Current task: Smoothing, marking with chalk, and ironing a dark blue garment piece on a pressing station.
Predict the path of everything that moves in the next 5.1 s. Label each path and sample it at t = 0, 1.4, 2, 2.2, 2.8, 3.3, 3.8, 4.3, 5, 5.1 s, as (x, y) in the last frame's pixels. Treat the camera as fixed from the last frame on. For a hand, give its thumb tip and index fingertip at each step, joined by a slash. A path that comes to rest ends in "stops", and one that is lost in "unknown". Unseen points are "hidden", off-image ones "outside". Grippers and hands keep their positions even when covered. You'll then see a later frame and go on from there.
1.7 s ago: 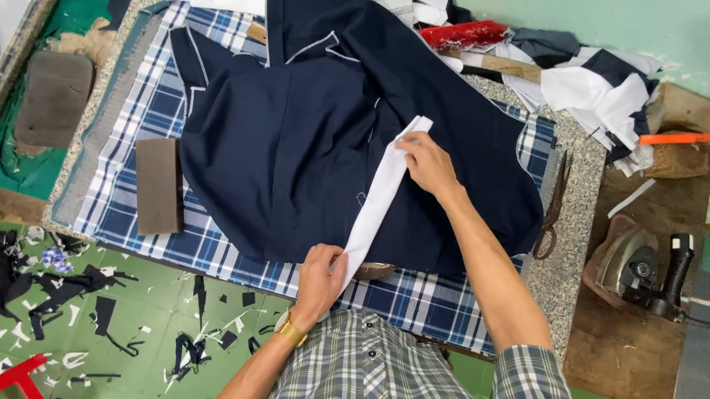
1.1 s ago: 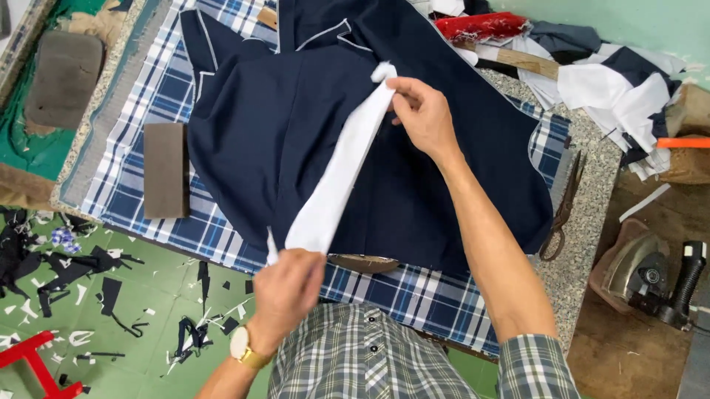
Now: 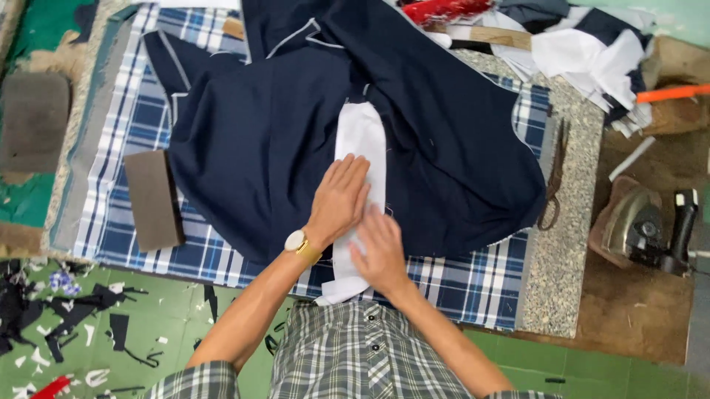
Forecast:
steam iron: (647, 231) (665, 229) (669, 257) (674, 284) (415, 239) (341, 179) (346, 169) (344, 174) (354, 163) (355, 160)
gray-brown rectangular pressing block: (153, 199) (153, 199) (153, 199) (153, 199) (153, 199) (153, 199) (153, 199) (156, 192) (138, 217) (134, 231)
left hand: (371, 186)/(368, 163) (399, 221)/(385, 186) (332, 263)/(304, 244) (329, 256)/(300, 234) (353, 253)/(325, 220) (356, 260)/(327, 219) (229, 210)/(205, 193) (183, 201)/(150, 188) (143, 209)/(113, 196) (131, 227)/(116, 213)
right hand: (350, 240)/(357, 216) (660, 225)/(689, 215) (693, 230)/(702, 238) (695, 254)/(707, 271) (419, 191)/(428, 157) (348, 130)/(364, 115) (350, 121)/(374, 113) (348, 127)/(374, 122) (357, 108)/(378, 104) (355, 109)/(375, 104)

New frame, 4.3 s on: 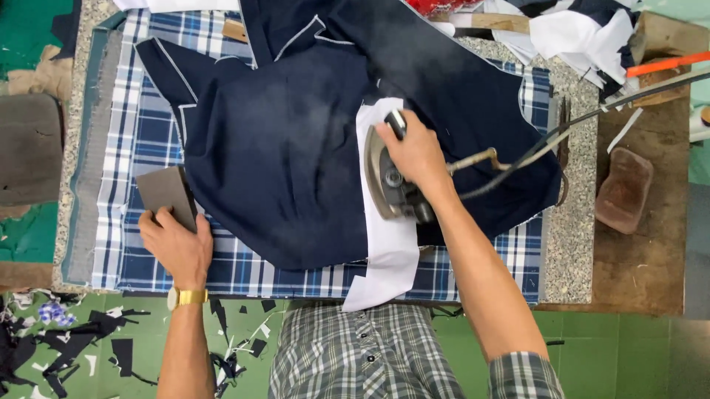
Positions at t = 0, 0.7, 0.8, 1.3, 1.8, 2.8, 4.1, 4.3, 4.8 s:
white pressing cloth strip: (386, 224) (386, 224) (386, 224) (386, 224) (386, 224) (386, 224) (421, 82) outside (539, 32)
steam iron: (395, 175) (393, 161) (393, 156) (420, 239) (534, 296) (629, 200) (637, 199) stops
gray-brown rectangular pressing block: (170, 211) (161, 239) (160, 255) (337, 200) (378, 181) (379, 178) (193, 209) (197, 209) (177, 204)
left hand: (199, 217)/(164, 208) (168, 231)/(133, 221) (160, 251)/(139, 239) (360, 206)/(333, 176) (400, 186)/(386, 157) (402, 184)/(391, 157) (215, 210)/(189, 193) (220, 204)/(192, 190) (250, 169)/(231, 152)
right hand: (379, 125)/(399, 118) (384, 105)/(399, 99) (382, 106)/(395, 98) (400, 207)/(401, 188) (531, 276)/(518, 253) (654, 166)/(664, 176) (513, 67)/(507, 70) outside (478, 183)/(470, 175)

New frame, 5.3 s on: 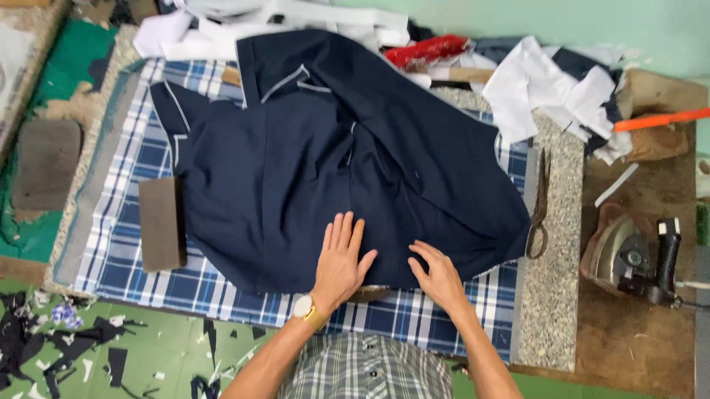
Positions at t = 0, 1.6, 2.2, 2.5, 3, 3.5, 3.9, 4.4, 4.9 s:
blue tailor's chalk: hidden outside (387, 140) (404, 216) (440, 247) (455, 248) (372, 258) (383, 268) (363, 277)
left hand: (376, 250)/(361, 220) (356, 238)/(363, 234) (363, 241)/(361, 217) (364, 253)/(357, 233) (355, 296)/(349, 272) (354, 293)/(354, 272) (355, 298)/(354, 273) (334, 306)/(332, 284) (343, 302)/(350, 283)
right hand: (411, 259)/(409, 245) outside (383, 139)/(383, 136) (403, 219)/(400, 212) (438, 250)/(434, 244) (451, 249)/(449, 244) (372, 263)/(368, 255) (381, 272)/(377, 266) (364, 278)/(360, 272)

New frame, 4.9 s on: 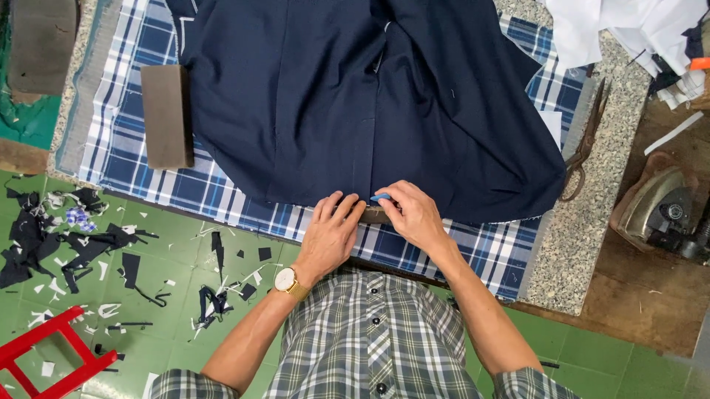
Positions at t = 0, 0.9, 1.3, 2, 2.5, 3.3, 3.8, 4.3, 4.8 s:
blue tailor's chalk: (380, 198) (411, 185) (395, 191) (379, 199) (378, 200) (376, 200) (375, 200) (459, 205) (434, 196)
left hand: (356, 223)/(365, 204) (357, 223)/(366, 204) (356, 224)/(366, 205) (357, 225)/(366, 205) (356, 226)/(366, 206) (356, 224)/(365, 204) (357, 224)/(366, 204) (356, 223)/(366, 204) (368, 204)/(368, 180)
right hand: (381, 200)/(378, 193) (417, 187)/(408, 168) (394, 198)/(394, 180) (381, 201)/(377, 191) (380, 202)/(376, 193) (379, 202)/(373, 194) (376, 202)/(372, 197) (460, 209)/(461, 194) (438, 199)/(436, 192)

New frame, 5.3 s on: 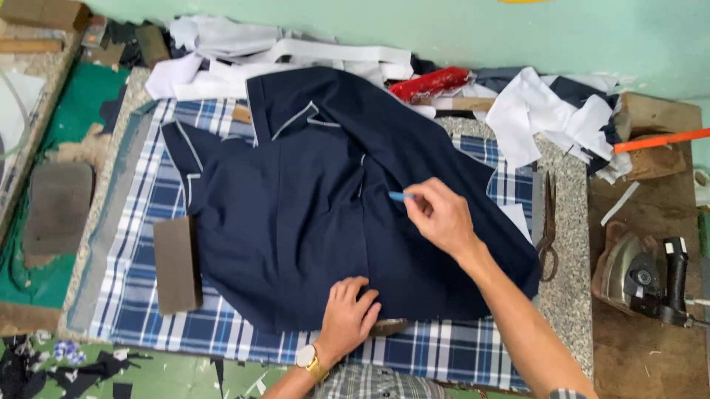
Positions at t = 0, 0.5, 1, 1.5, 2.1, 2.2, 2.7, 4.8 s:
dark blue garment piece: (355, 211) (355, 211) (355, 211) (355, 211) (355, 211) (353, 204) (358, 182) outside
blue tailor's chalk: (399, 196) outside hidden hidden hidden hidden hidden hidden
left hand: (378, 304)/(376, 294) (345, 227)/(345, 212) (341, 237)/(345, 230) (340, 257)/(340, 239) (325, 329)/(312, 295) (302, 330)/(303, 296) (268, 236)/(277, 226) outside
right hand: (408, 198)/(405, 195) outside/(397, 3) outside (413, 184)/(414, 173) (433, 322)/(439, 283) (452, 320)/(441, 286) (490, 207)/(488, 210) unknown

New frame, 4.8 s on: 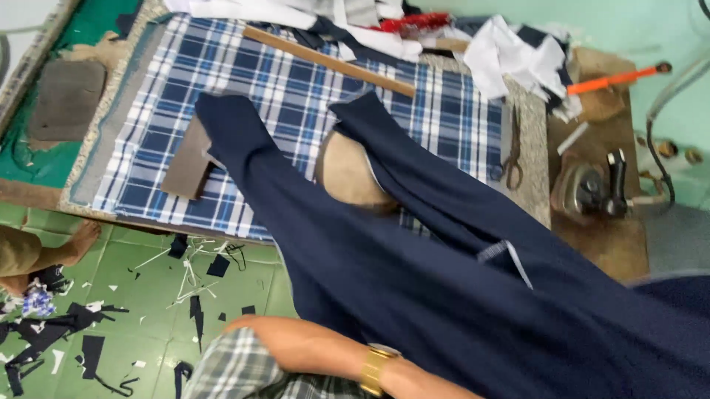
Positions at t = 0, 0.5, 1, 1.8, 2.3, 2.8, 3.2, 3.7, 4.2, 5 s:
dark blue garment piece: (455, 277) (463, 287) (471, 296) (369, 174) (381, 182) (380, 195) (372, 198) (400, 186) (401, 181) (403, 179)

